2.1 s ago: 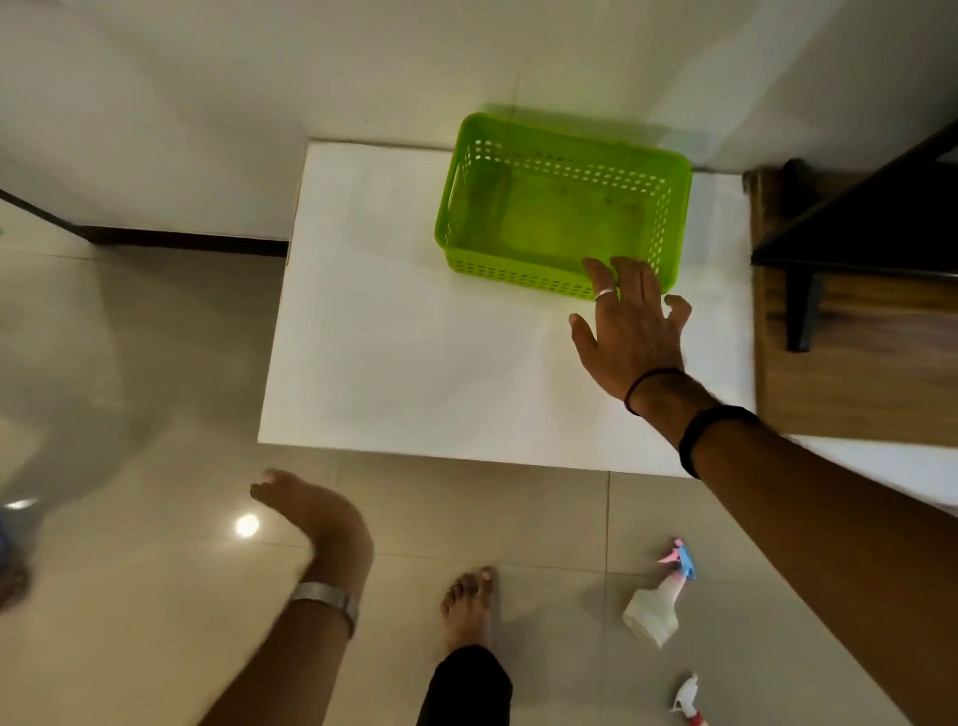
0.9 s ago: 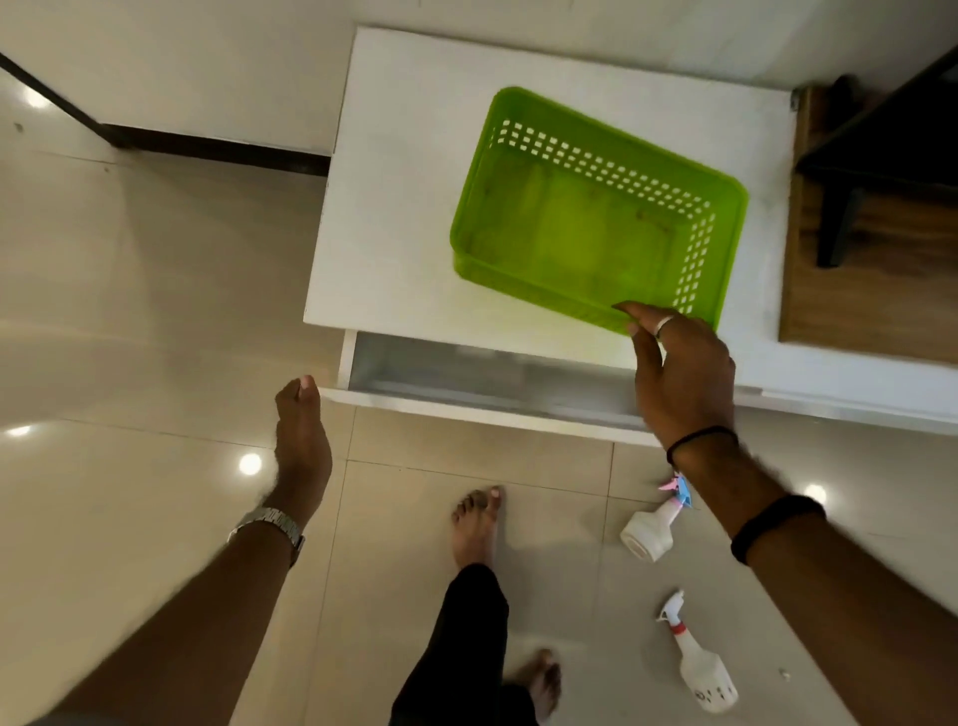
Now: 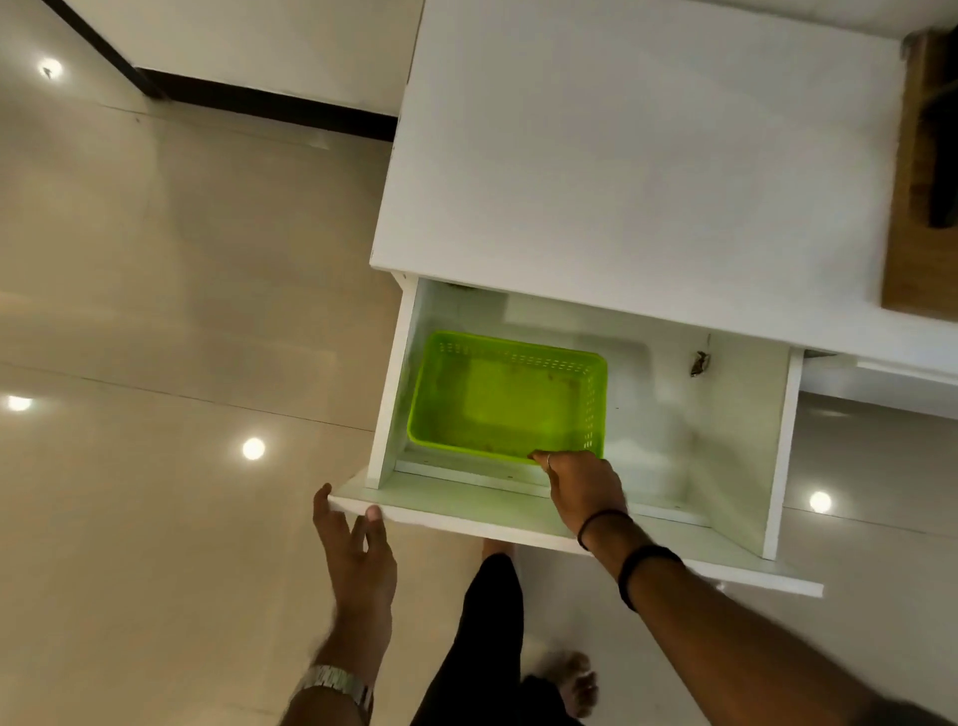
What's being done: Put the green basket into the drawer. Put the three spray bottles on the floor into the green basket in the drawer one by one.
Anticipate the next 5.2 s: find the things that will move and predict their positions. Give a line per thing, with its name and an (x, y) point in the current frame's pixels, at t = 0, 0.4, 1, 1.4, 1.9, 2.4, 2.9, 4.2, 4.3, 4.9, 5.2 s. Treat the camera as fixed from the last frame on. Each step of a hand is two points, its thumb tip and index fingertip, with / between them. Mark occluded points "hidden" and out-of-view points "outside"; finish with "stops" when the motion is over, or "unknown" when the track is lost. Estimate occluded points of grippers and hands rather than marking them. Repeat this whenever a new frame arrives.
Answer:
green plastic basket: (507, 397) (492, 415) (501, 416) stops
spray bottle with yellow trigger: hidden hidden hidden outside outside outside outside outside outside (846, 532) (513, 432)
left hand: (373, 513)/(332, 489) (374, 510)/(338, 480) (374, 512)/(329, 478) (508, 575)/(500, 490) (765, 652)/(794, 585) outside outside outside outside (623, 580)/(577, 501) (478, 480)/(440, 428)
right hand: (553, 465)/(530, 448) (532, 469)/(521, 459) (565, 538)/(564, 499) (648, 678)/(684, 604) outside outside outside outside outside (879, 583)/(903, 543) (546, 440)/(540, 412)

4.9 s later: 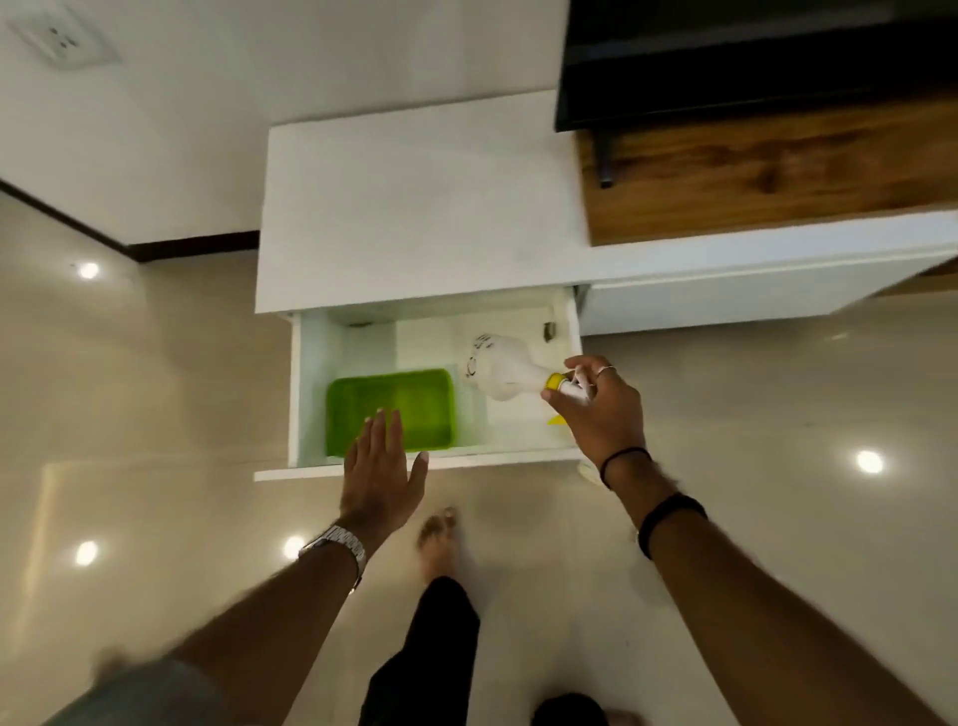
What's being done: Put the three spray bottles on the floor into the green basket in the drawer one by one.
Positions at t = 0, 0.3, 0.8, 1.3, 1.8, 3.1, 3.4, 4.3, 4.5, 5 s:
spray bottle with yellow trigger: (521, 374) (359, 390) (341, 427) (355, 426) stops
white spray bottle with red collar: (675, 565) (675, 565) (675, 565) (675, 565) (675, 565) (719, 540) (736, 469) (401, 390) (412, 410) (403, 427)
left hand: (412, 449)/(382, 411) (324, 417)/(312, 401) (299, 437)/(288, 415) (335, 401)/(320, 377) (707, 502)/(700, 451) (750, 556)/(719, 550) (754, 486)/(730, 467) (360, 409)/(357, 379) (324, 414)/(331, 391) (358, 417)/(356, 395)
right hand: (527, 392)/(545, 368) (372, 386)/(374, 373) (341, 430)/(337, 428) (363, 412)/(365, 377) (715, 515)/(749, 480) (717, 591)/(766, 571) (741, 525)/(776, 481) (394, 401)/(388, 374) (405, 417)/(401, 398) (401, 433)/(392, 420)

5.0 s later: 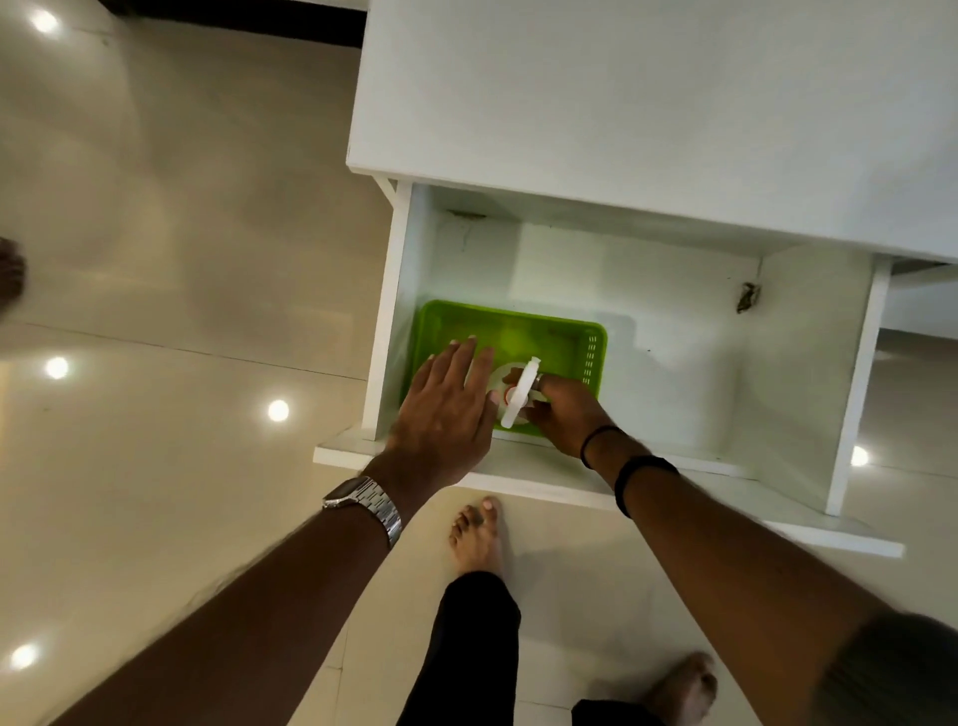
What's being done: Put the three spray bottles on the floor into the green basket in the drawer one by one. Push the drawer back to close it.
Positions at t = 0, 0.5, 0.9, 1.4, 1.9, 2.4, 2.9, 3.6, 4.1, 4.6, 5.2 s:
white drawer: (621, 359) (621, 359) (621, 359) (621, 359) (621, 359) (621, 359) (621, 359) (621, 359) (621, 359) (621, 359) (615, 336)
spray bottle with blue and pink head: (780, 467) (780, 467) (780, 467) (780, 467) (819, 503) outside hidden (628, 386) (564, 362) (892, 151) (892, 151)
left hand: (490, 391)/(482, 347) (655, 444)/(638, 395) outside/(949, 589) (777, 500)/(770, 455) (785, 510)/(753, 509) outside outside (497, 486)/(479, 421) (459, 450)/(439, 389) (375, 466)/(384, 489) (373, 305)/(406, 364)
right hand: (525, 411)/(510, 385) (658, 446)/(651, 406) outside (791, 507)/(793, 499) (799, 515)/(773, 508) outside outside (605, 364)/(610, 333) (563, 369)/(573, 340) (709, 546)/(766, 569) (793, 382)/(736, 411)

